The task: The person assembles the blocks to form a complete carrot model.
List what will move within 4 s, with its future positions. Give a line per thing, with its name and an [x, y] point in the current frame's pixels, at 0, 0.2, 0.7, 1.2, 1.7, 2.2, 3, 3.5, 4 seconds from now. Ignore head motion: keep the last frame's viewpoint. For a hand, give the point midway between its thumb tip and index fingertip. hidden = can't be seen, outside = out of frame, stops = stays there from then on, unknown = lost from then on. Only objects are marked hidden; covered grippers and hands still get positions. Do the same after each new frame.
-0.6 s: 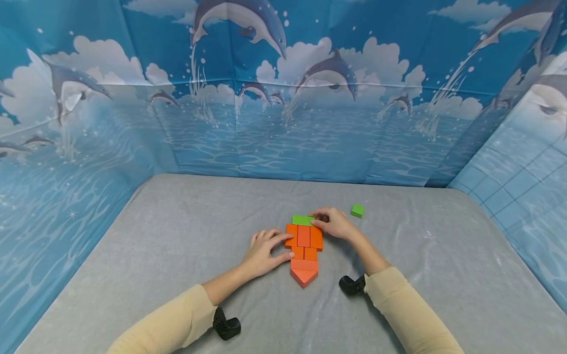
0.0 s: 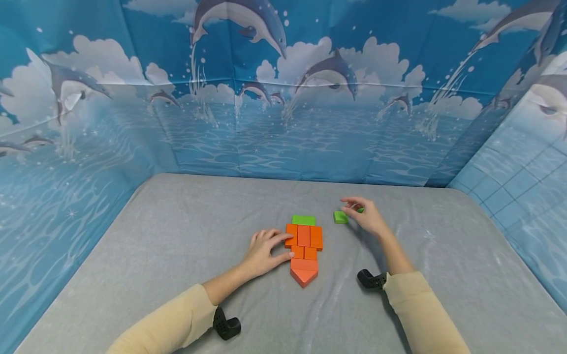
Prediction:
small green cube block: [340, 217] [340, 217] [340, 218] [325, 211] [319, 214] stops
right hand: [350, 204] [353, 211] [352, 217] [337, 211] [330, 215] [330, 216] [366, 206] [369, 211] [363, 207]

